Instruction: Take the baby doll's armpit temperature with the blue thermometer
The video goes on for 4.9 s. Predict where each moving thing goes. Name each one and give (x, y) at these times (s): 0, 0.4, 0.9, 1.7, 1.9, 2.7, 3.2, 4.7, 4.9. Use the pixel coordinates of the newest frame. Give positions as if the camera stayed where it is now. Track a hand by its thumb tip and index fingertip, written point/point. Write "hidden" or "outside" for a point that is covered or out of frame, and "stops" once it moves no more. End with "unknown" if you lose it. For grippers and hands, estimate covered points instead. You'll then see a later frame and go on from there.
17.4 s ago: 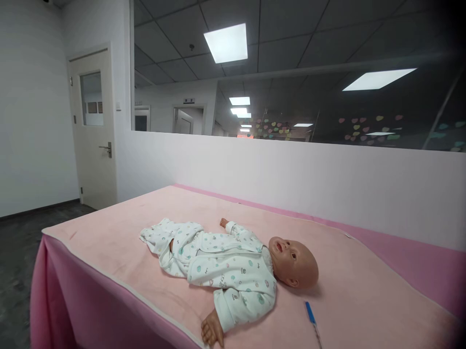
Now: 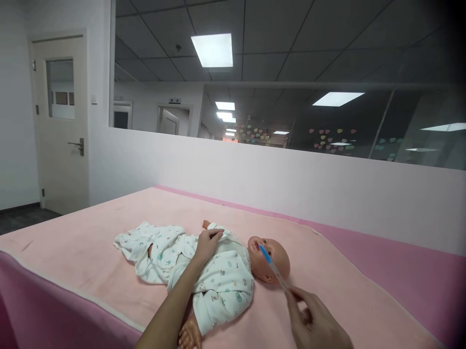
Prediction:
left hand: (223, 233)/(226, 231) (223, 231)/(223, 229) (220, 235)/(222, 221) (218, 236)/(219, 231) (218, 241)/(219, 233) (231, 252)/(224, 232) (226, 244)/(223, 232) unknown
right hand: (281, 286)/(278, 284) (239, 247)/(233, 250) (234, 249)/(226, 249) (235, 249)/(227, 251) (237, 248)/(230, 243) (276, 237)/(268, 234) (274, 247)/(267, 236) (240, 251)/(236, 253) (241, 253)/(235, 254)

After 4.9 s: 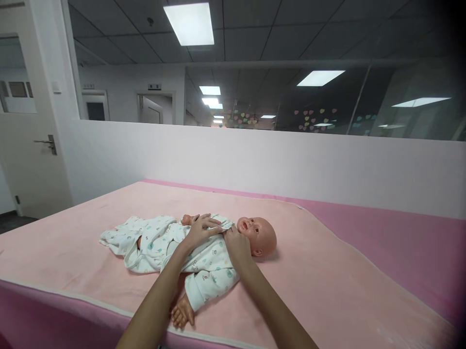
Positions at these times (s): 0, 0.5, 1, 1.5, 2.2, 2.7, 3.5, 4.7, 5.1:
blue thermometer: hidden (246, 223) (253, 235) (268, 263) (292, 306) stops
left hand: (222, 228)/(223, 231) (219, 225)/(215, 236) (219, 227)/(223, 220) (229, 237)/(235, 229) (223, 228)/(227, 233) (225, 229)/(229, 227) (225, 230)/(229, 226) (220, 232)/(225, 233) (219, 232)/(225, 233)
right hand: (232, 234)/(227, 235) (267, 217)/(259, 220) (266, 213)/(259, 212) (254, 257)/(254, 248) (226, 236)/(225, 227) (230, 234)/(226, 227) (228, 235)/(223, 229) stops

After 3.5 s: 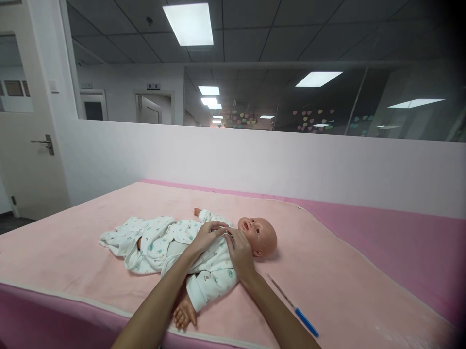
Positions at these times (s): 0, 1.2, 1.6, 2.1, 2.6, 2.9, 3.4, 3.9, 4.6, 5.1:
left hand: (225, 230)/(229, 227) (220, 233)/(225, 233) (219, 233)/(225, 233) (219, 232)/(225, 233) (221, 243)/(225, 231) (212, 246)/(217, 231) (207, 233)/(211, 232) (207, 234)/(210, 235) unknown
right hand: (228, 235)/(224, 229) (229, 235)/(222, 230) (231, 236)/(222, 230) (231, 234)/(225, 231) (226, 237)/(222, 235) (229, 236)/(225, 238) (218, 235)/(214, 235) (212, 240)/(212, 238) stops

